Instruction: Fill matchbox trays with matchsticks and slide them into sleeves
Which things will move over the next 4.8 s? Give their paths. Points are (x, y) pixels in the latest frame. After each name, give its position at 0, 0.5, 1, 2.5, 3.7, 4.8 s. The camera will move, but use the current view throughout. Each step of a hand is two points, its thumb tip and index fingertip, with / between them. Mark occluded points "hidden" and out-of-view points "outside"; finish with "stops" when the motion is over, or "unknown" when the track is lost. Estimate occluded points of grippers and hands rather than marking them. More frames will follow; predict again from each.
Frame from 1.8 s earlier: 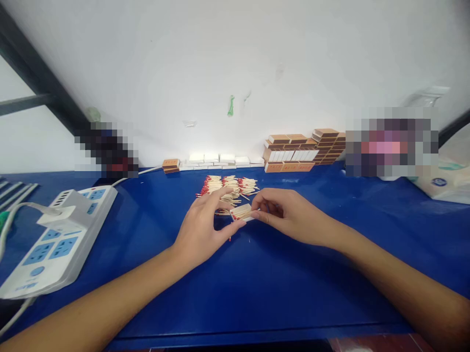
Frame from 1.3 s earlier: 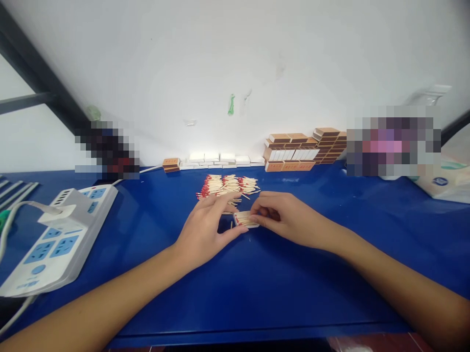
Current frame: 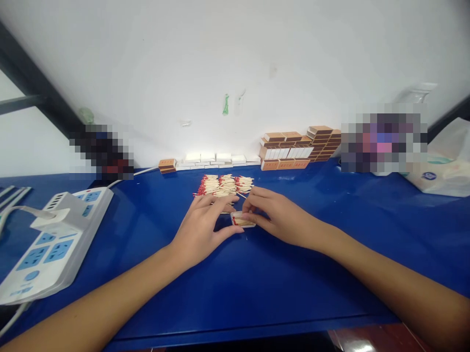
white matchbox tray: (243, 220) (248, 231) (245, 226) (247, 228) (243, 223) (244, 224)
left hand: (242, 228)/(240, 199) (246, 239)/(248, 208) (244, 236)/(246, 203) (246, 237)/(247, 204) (242, 230)/(241, 201) (243, 232)/(243, 202)
right hand: (243, 214)/(247, 217) (260, 205)/(262, 207) (249, 220)/(253, 224) (252, 196)/(253, 197) stops

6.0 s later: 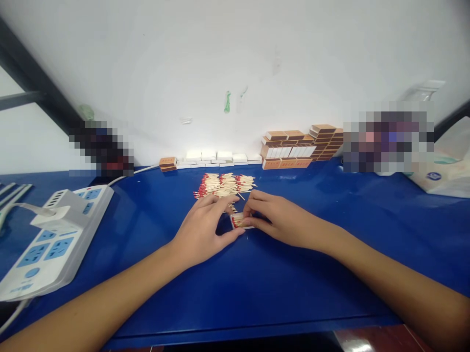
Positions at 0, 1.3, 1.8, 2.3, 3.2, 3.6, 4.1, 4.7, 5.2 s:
right hand: (244, 220)/(247, 223) (246, 205)/(249, 209) (243, 196)/(245, 193) (245, 195)/(249, 196) (244, 213)/(248, 215) (248, 211)/(251, 216) (246, 215)/(250, 220) (255, 188)/(255, 186) (251, 190)/(255, 190)

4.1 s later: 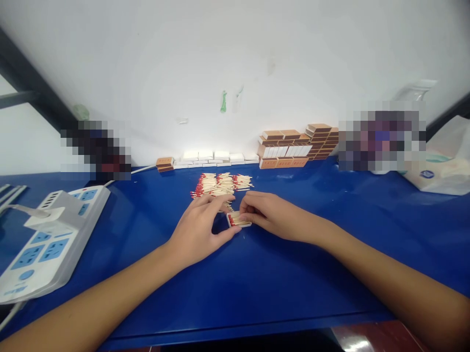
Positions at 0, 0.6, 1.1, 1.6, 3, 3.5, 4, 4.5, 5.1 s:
small bunch of matchsticks: hidden (245, 184) (244, 185) (250, 189) (241, 223) (241, 222) hidden hidden hidden
left hand: (238, 227)/(236, 200) (241, 236)/(242, 206) (242, 237)/(242, 206) (238, 228)/(236, 200) (240, 232)/(239, 201) stops
right hand: (242, 215)/(246, 220) (252, 188)/(251, 186) (247, 190)/(252, 190) (256, 190)/(260, 192) (247, 224)/(250, 227) (248, 220)/(255, 223) (245, 223)/(247, 224) (241, 224)/(248, 227) (246, 204)/(254, 208)

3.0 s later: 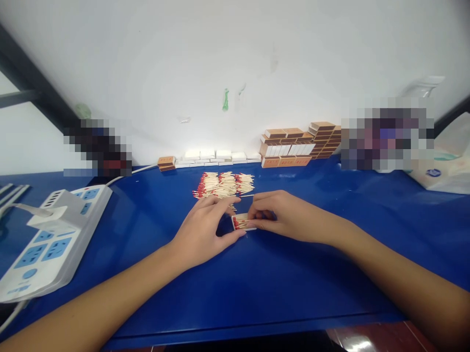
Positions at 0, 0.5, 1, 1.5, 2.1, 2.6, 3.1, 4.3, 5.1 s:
small bunch of matchsticks: hidden hidden hidden hidden hidden hidden (245, 194) (247, 203) (245, 218)
right hand: (250, 223)/(253, 227) (251, 219)/(258, 223) (248, 222)/(250, 223) (244, 223)/(251, 226) (249, 203)/(257, 207) (249, 194)/(248, 195) (250, 197)/(251, 196) (254, 201)/(259, 207) (251, 217)/(260, 221)

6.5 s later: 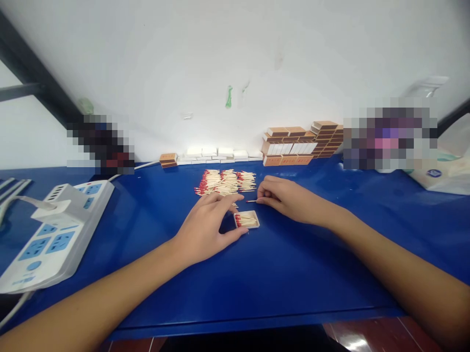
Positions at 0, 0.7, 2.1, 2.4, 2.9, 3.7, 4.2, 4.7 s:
right hand: (257, 197)/(263, 202) (250, 190)/(252, 193) (248, 216)/(256, 221) (249, 213)/(253, 217) (248, 215)/(248, 218) (255, 194)/(261, 198) (248, 212)/(252, 216) (246, 213)/(253, 218)

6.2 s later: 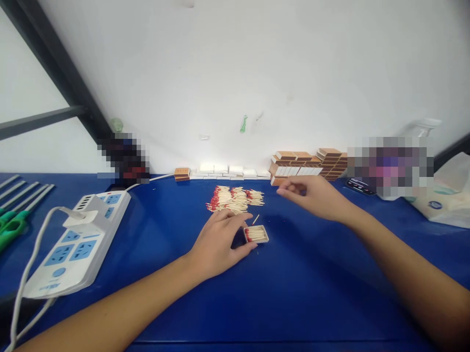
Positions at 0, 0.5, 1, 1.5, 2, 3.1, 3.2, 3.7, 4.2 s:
white matchbox tray: (256, 235) (257, 238) (260, 241) (260, 241) (266, 233) (279, 213) (277, 212) hidden hidden
orange matchbox sleeve: (330, 152) (332, 150) (284, 193) (261, 227) (249, 210) (257, 218) (258, 218) (255, 213) (197, 164)
left hand: (256, 244)/(255, 216) (256, 249)/(256, 220) (259, 246)/(254, 209) (254, 238)/(257, 220) (242, 221)/(243, 202) (256, 231)/(252, 210) (256, 232)/(252, 211) (253, 228)/(248, 207) (197, 174)/(192, 161)
right hand: (278, 190)/(283, 194) (324, 145)/(342, 154) (279, 198)/(297, 198) (263, 232)/(277, 230) (272, 242)/(269, 229) (284, 220)/(275, 207) (284, 219)/(276, 206) (263, 236)/(252, 201) (275, 211)/(267, 195)

